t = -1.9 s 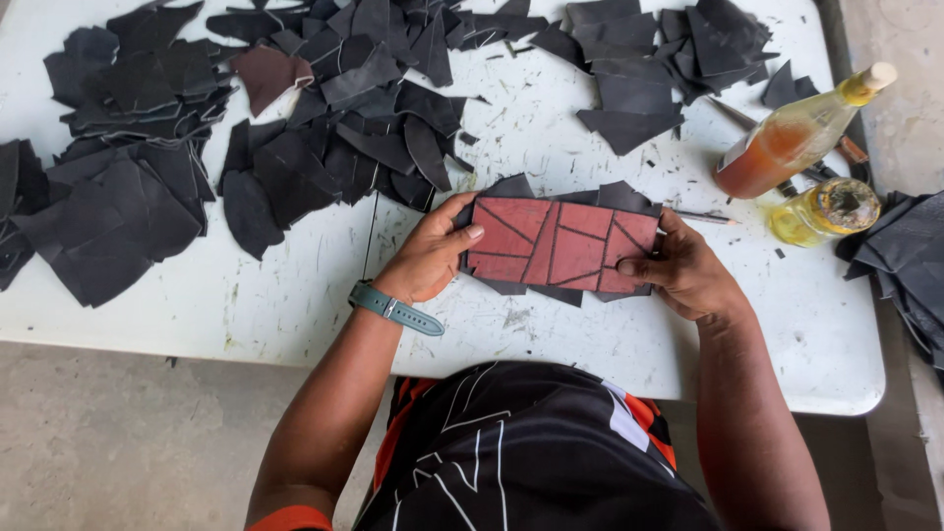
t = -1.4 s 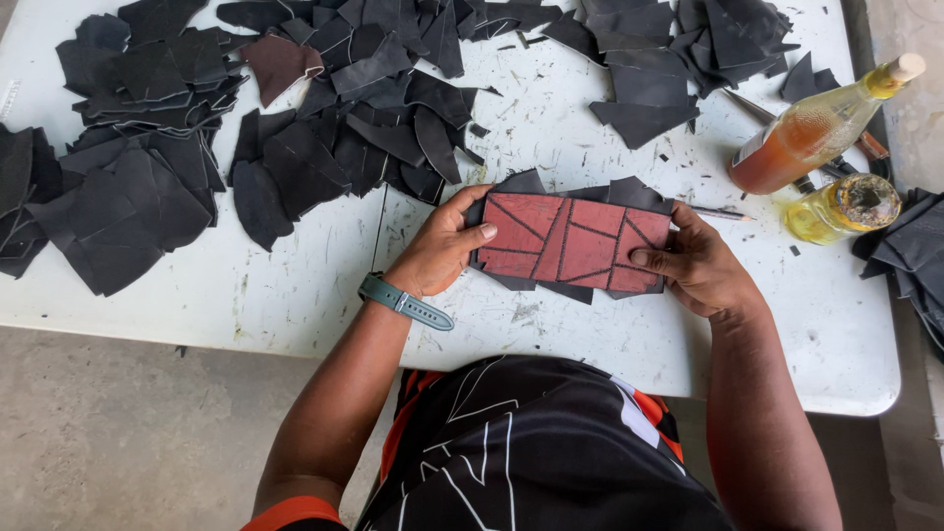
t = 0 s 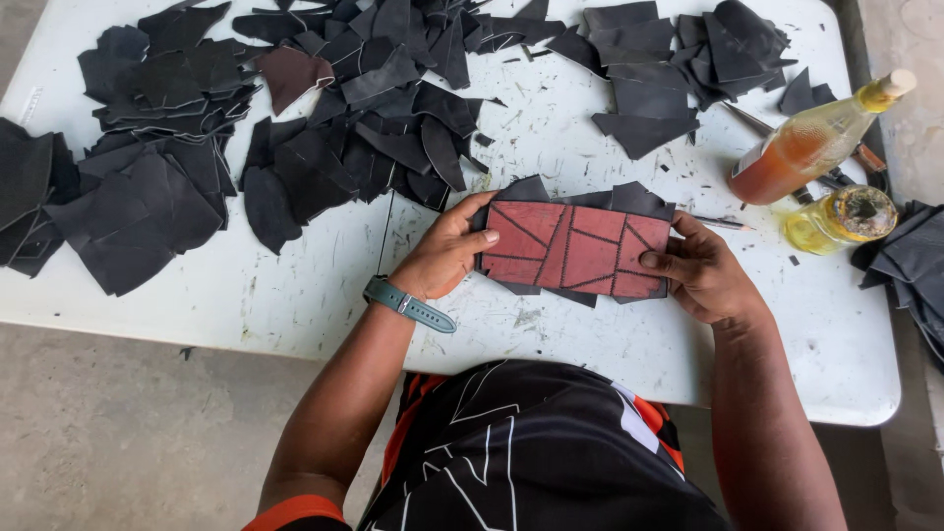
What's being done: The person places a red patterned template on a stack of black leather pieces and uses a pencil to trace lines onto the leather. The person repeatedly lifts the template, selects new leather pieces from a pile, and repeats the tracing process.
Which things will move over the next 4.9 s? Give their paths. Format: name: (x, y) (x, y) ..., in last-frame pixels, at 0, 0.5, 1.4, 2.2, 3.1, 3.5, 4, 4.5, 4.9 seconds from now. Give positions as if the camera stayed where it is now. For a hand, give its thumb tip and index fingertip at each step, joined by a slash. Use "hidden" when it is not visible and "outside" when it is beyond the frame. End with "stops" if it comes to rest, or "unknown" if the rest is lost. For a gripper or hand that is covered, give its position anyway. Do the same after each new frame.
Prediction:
red patterned template: (574, 251) (578, 244) (573, 235) (579, 242) (708, 297) (755, 313) stops
black leather patchwork panel: (574, 245) (578, 238) (572, 230) (579, 236) (553, 236) (563, 239) (558, 262) (560, 263) (572, 245)
left hand: (495, 236)/(506, 194) (495, 230)/(506, 191) (495, 226)/(505, 185) (485, 213)/(512, 188) (501, 235)/(506, 205) (513, 232)/(527, 209) (528, 248)/(540, 205) (540, 239)/(536, 221) (553, 208)/(548, 201)
right hand: (647, 260)/(645, 217) (650, 256)/(647, 216) (652, 239)/(647, 207) (653, 243)/(651, 212) (790, 294)/(796, 251) (694, 267)/(738, 191) (561, 261)/(563, 214) (560, 246)/(556, 214) (571, 214)/(568, 207)

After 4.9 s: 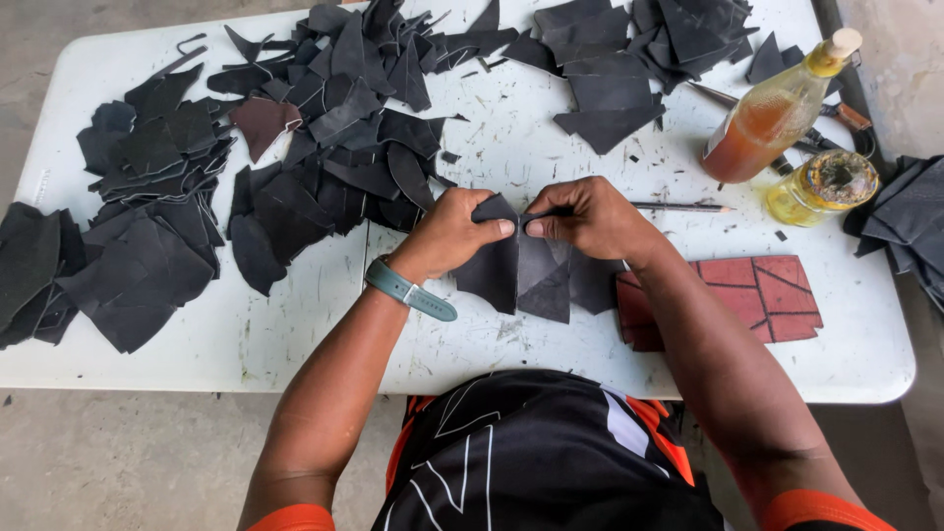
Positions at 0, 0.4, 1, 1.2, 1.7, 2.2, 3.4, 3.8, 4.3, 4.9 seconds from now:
black leather patchwork panel: (537, 261) (538, 236) (556, 156) (546, 151) (577, 155) (593, 163) (551, 261) (557, 266) stops
left hand: (510, 229)/(508, 221) (491, 250)/(503, 212) (528, 201)/(522, 159) (526, 221)/(519, 164) (533, 222)/(514, 170) (543, 201)/(530, 184) (512, 293)/(515, 233) (515, 296)/(513, 231) (515, 297)/(512, 226) (515, 293)/(485, 207)
right hand: (527, 232)/(526, 226) (545, 204)/(547, 194) (591, 225)/(566, 222) (574, 222)/(564, 221) (562, 229)/(561, 224) (571, 219)/(567, 217) (535, 261)/(533, 264) (534, 235)/(533, 238) (529, 260)/(528, 262) (610, 286)/(606, 263)

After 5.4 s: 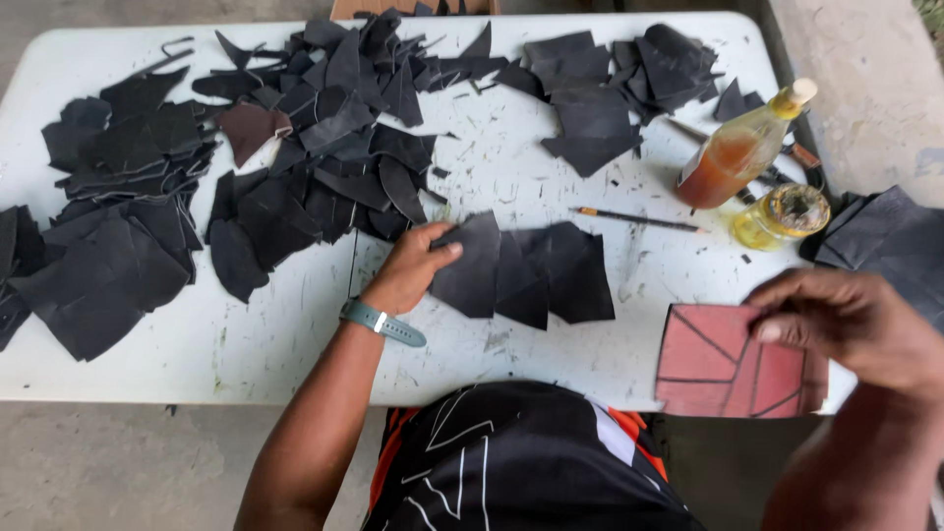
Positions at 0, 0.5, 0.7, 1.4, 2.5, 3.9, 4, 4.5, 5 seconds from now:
red patterned template: (745, 361) (526, 284) (525, 282) (519, 257) (532, 252) (525, 248) (522, 249) (524, 249) (519, 263)
black leather patchwork panel: (524, 271) (518, 278) (520, 277) (519, 253) (531, 254) (523, 245) (520, 246) (522, 246) (517, 261)
left hand: (461, 249)/(472, 234) (439, 230)/(461, 231) (460, 261)/(467, 232) (453, 251)/(458, 216) (457, 255)/(460, 232) (449, 247)/(443, 217) (450, 245)/(443, 215) (450, 247)/(444, 218) (450, 255)/(440, 227)
right hand: (746, 324)/(736, 304) (510, 260)/(512, 245) (516, 260)/(520, 235) (588, 263)/(573, 236) (587, 250)/(581, 234) (591, 249)/(582, 227) (593, 247)/(583, 225) (585, 255)/(584, 239) (596, 290)/(619, 250)

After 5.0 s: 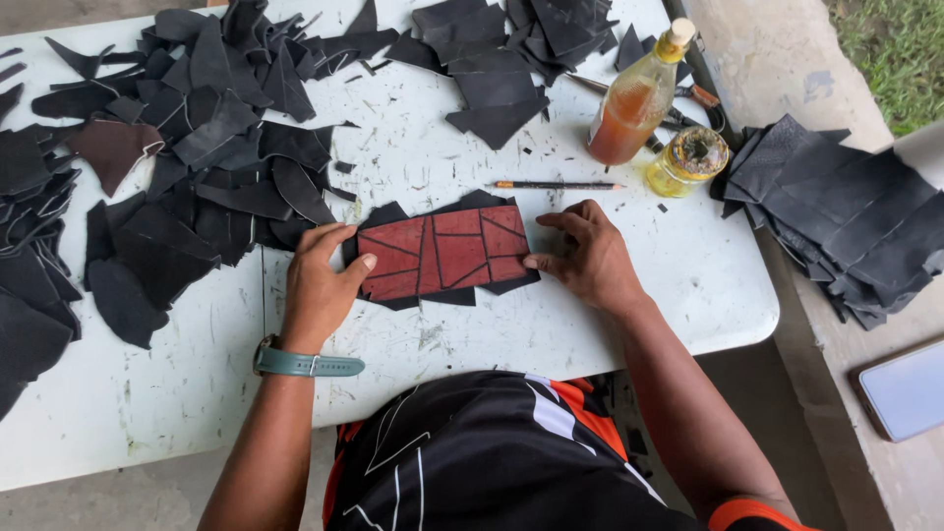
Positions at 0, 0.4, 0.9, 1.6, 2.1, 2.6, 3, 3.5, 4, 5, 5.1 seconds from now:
black pencil with orange end: (558, 184) (558, 184) (558, 184) (558, 184) (563, 181) (368, 200) (330, 237) (330, 209) (339, 247) (348, 179) (354, 180)
left hand: (370, 258)/(353, 230) (370, 259)/(356, 228) (380, 266)/(365, 236) (407, 267)/(457, 239) (482, 276)/(495, 229) (495, 285)/(489, 273) (480, 274)/(482, 225) (492, 282)/(479, 270) (490, 274)/(492, 230) (496, 281)/(483, 260) (498, 281)/(487, 261)
right hand: (525, 267)/(542, 222) (525, 261)/(531, 229) (535, 271)/(529, 240) (551, 269)/(543, 233) (599, 196)/(581, 180) (388, 251)/(387, 235) (355, 276)/(364, 263) (346, 241)/(353, 232) (365, 275)/(378, 260) (359, 217)/(362, 212) (361, 215)/(364, 211)

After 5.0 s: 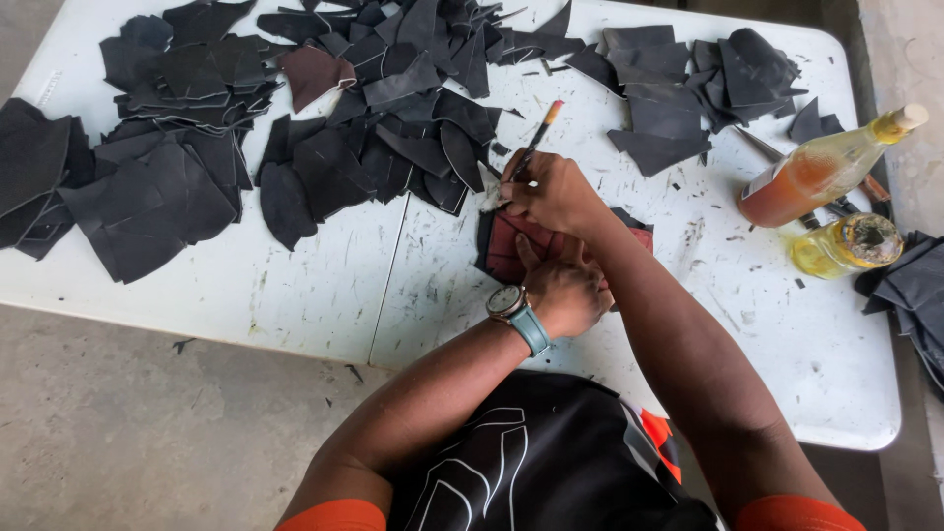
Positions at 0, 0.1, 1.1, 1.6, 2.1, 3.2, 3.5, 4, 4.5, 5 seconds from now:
black pencil with orange end: (528, 153) (533, 155) (551, 177) (506, 173) (510, 179) (658, 171) (703, 180) (568, 175) (539, 161) (688, 180)
left hand: (610, 293)/(598, 271) (611, 294)/(601, 272) (612, 303)/(618, 249) (608, 293)/(586, 289) (603, 297)/(585, 275) (616, 298)/(618, 245) (617, 301)/(618, 246) (614, 303)/(618, 245) (609, 301)/(611, 258) (623, 292)/(629, 243)
right hand: (507, 192)/(510, 189) (510, 191)/(512, 188) (557, 211)/(564, 202) (494, 205)/(496, 198) (499, 202)/(501, 197) (614, 206)/(622, 202) (659, 216)/(665, 217) (572, 209)/(580, 199) (522, 200)/(529, 193) (644, 212)/(656, 207)

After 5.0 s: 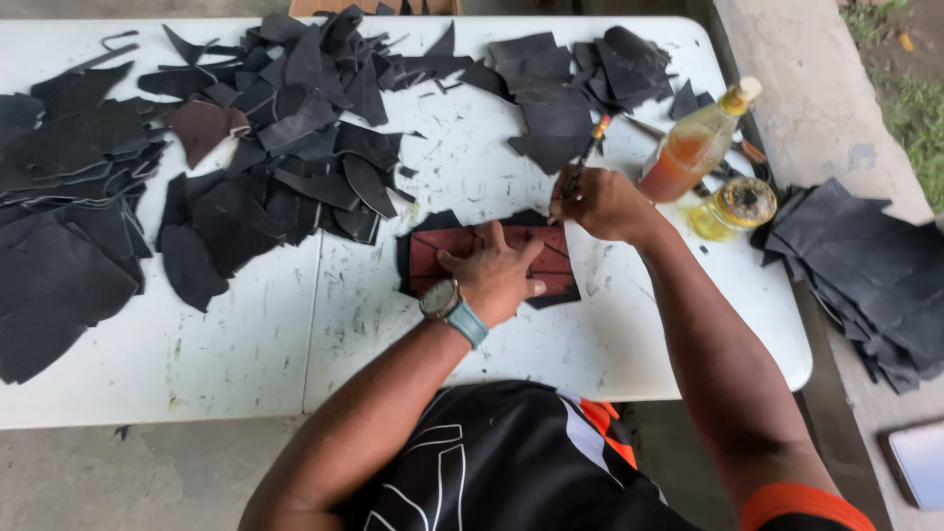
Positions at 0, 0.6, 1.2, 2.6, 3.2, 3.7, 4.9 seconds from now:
black pencil with orange end: (578, 170) (600, 170) (634, 224) (611, 251) (598, 247) (621, 246) (569, 259)
left hand: (542, 285)/(539, 237) (544, 286)/(546, 231) (538, 284)/(541, 229) (535, 285)/(545, 238) (536, 284)/(547, 235) (535, 284)/(545, 234) (504, 265)/(548, 239)
right hand: (544, 206)/(555, 200) (571, 209)/(577, 204) (592, 254)/(597, 249) (576, 277)/(582, 270) (575, 276)/(580, 265) (587, 267)/(588, 261) (553, 288)/(550, 279)

